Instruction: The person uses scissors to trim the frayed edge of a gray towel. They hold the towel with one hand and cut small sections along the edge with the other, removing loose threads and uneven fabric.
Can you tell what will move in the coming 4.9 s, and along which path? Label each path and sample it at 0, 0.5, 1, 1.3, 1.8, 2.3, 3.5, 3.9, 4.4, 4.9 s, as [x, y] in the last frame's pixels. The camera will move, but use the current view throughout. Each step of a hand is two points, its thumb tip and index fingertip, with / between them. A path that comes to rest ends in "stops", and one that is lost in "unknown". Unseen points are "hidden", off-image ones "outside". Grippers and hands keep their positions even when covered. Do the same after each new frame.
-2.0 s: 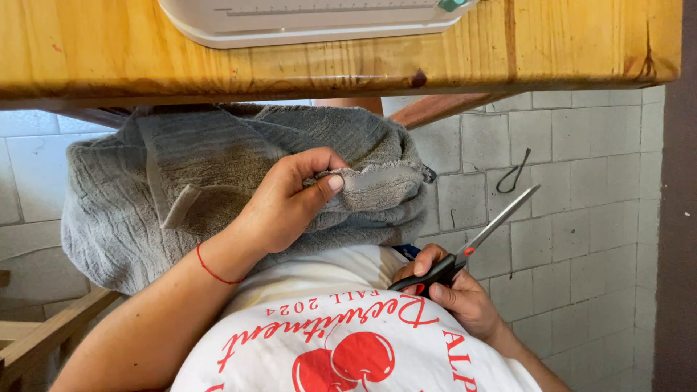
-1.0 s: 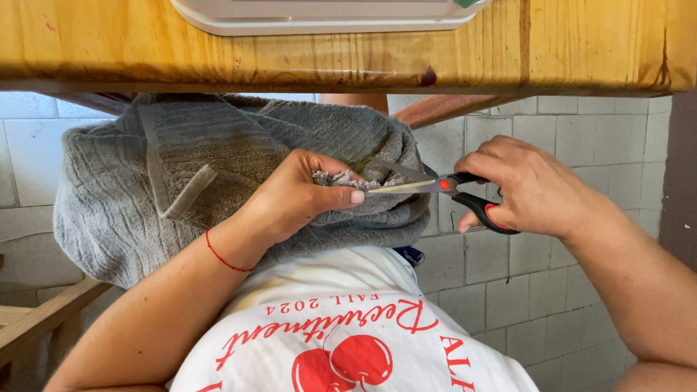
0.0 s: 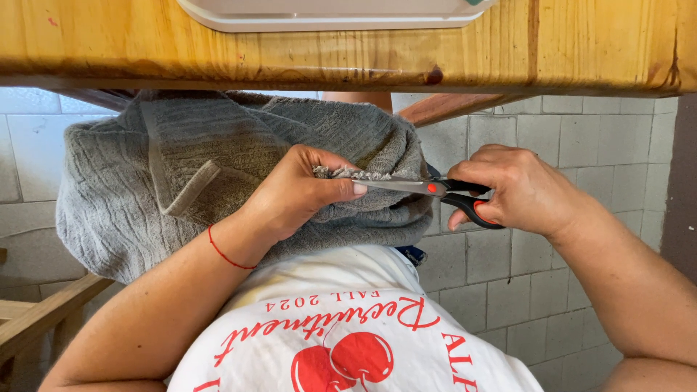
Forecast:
scissors with black and red handles: [432, 187] [422, 186] [426, 189] [420, 185] [425, 185] [423, 184] [423, 182] [423, 184] [419, 187] [416, 184]
left hand: [367, 190]/[361, 193] [365, 193]/[365, 183] [357, 192]/[350, 180] [360, 195]/[358, 191] [351, 180]/[345, 187] [353, 186]/[346, 187] [334, 174]/[328, 183] [344, 186]/[336, 184] [351, 182]/[343, 189] [348, 180]/[339, 185]
right hand: [449, 218]/[456, 194] [437, 227]/[443, 186] [443, 229]/[446, 186] [450, 210]/[441, 188] [442, 222]/[448, 191] [443, 216]/[456, 196] [436, 225]/[452, 196] [436, 224]/[442, 195] [435, 235]/[433, 190] [433, 218]/[433, 192]

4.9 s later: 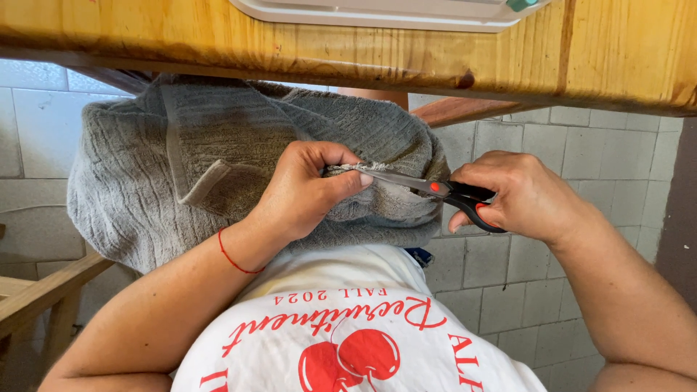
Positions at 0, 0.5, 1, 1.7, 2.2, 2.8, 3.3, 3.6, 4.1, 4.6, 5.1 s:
left hand: [370, 179]/[362, 184] [371, 184]/[360, 194] [352, 175]/[354, 183] [354, 168]/[349, 182] [359, 180]/[353, 187] [357, 175]/[355, 185] [356, 189]/[351, 177] [353, 177]/[352, 186] [357, 185]/[345, 198] [346, 188]/[348, 190] [352, 192]/[356, 195]
right hand: [450, 223]/[453, 197] [449, 214]/[442, 191] [448, 224]/[462, 199] [450, 236]/[453, 200] [457, 235]/[456, 193] [458, 228]/[469, 194] [457, 226]/[470, 198] [459, 225]/[463, 199] [459, 235]/[463, 200] [484, 204]/[466, 200] [470, 212]/[472, 184]

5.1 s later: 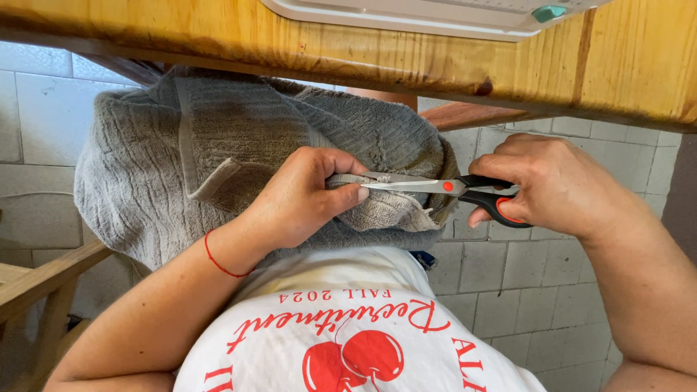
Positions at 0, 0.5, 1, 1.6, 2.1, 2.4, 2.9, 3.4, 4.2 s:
scissors with black and red handles: [448, 186] [451, 181] [450, 193] [446, 168] [430, 170] [428, 160] [427, 163] [434, 188] [438, 199]
left hand: [364, 193]/[367, 196] [363, 189]/[366, 188] [353, 191]/[352, 196] [356, 191]/[377, 167] [360, 169]/[367, 178] [381, 199]/[381, 195] [385, 195]/[378, 179] [378, 188]/[384, 182] [382, 189]/[381, 183]
right hand: [479, 217]/[482, 190] [493, 199]/[489, 185] [437, 231]/[444, 190] [424, 205]/[427, 185] [412, 207]/[417, 187] [407, 202]/[412, 181] [404, 206]/[408, 185] [430, 234]/[436, 186] [448, 249]/[454, 210]

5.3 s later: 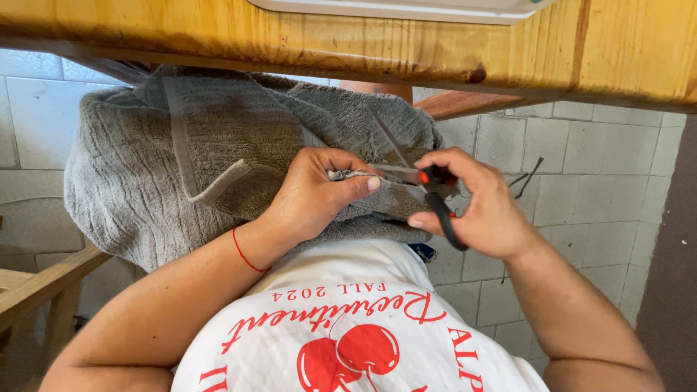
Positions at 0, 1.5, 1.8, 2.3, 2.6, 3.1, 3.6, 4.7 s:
scissors with black and red handles: [425, 179] [430, 173] [425, 171] [411, 199] [402, 198] [404, 196] [407, 173] [416, 166]
left hand: [376, 183]/[378, 180] [357, 193]/[348, 187] [353, 184]/[354, 179] [358, 181]/[358, 175] [356, 186]/[359, 178] [350, 186]/[355, 182] [355, 185]/[362, 182] [350, 182]/[360, 185]
right hand: [411, 222]/[419, 168] [404, 215]/[409, 191] [402, 215]/[407, 193] [410, 249]/[414, 194] [405, 248]/[413, 198] [408, 237]/[417, 202] [385, 222]/[393, 174] [392, 208]/[396, 182]

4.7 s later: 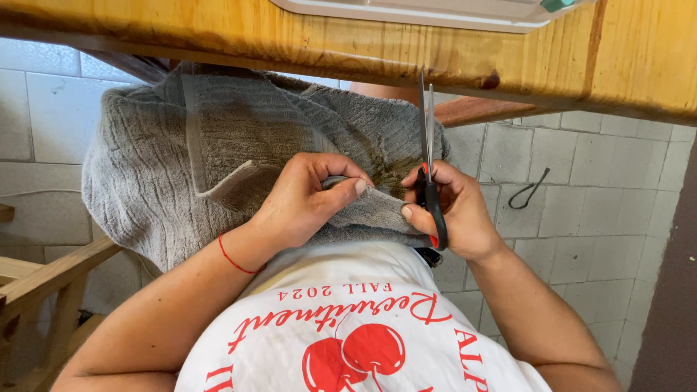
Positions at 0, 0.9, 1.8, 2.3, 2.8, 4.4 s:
gray towel: [260, 164] [258, 164] [262, 162] [263, 163] [263, 162] [278, 176]
scissors with black and red handles: [427, 169] [419, 166] [422, 204] [419, 203] [418, 206] [542, 43]
left hand: [363, 182]/[372, 185] [360, 191]/[367, 185] [366, 193]/[370, 187] [362, 191]/[365, 190] [363, 189]/[365, 189] [110, 158]/[118, 147]
right hand: [402, 210]/[406, 184] [400, 215]/[404, 188] [432, 252]/[436, 208] [427, 241]/[433, 209] [422, 254]/[428, 209] [606, 67]/[591, 10]

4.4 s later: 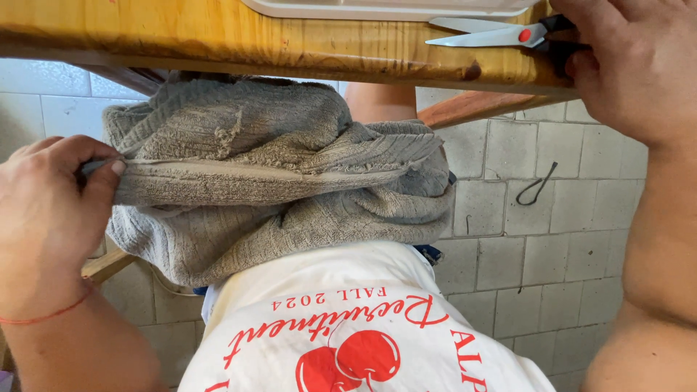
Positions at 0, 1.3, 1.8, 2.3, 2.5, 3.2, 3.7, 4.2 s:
gray towel: [272, 180] [241, 180] [234, 167] [247, 163] [256, 169] [257, 188] [246, 178] [243, 174]
scissors with black and red handles: [523, 36] [421, 146] [457, 165] [464, 136] [484, 161] [465, 164] [457, 159] [444, 180]
left hand: [110, 168]/[117, 158] [94, 143]/[90, 129] [396, 179]/[407, 150] [414, 159]/[419, 162] [420, 186]/[417, 207] [189, 141]/[174, 122] [402, 166]/[393, 177] [369, 123]/[353, 160]
right hand: [588, 55]/outside [417, 164]/[425, 142] [425, 179]/[440, 158] [428, 163]/[446, 132] [442, 210]/[440, 170] [430, 202]/[434, 175] [430, 184]/[452, 158] [434, 193]/[459, 177]

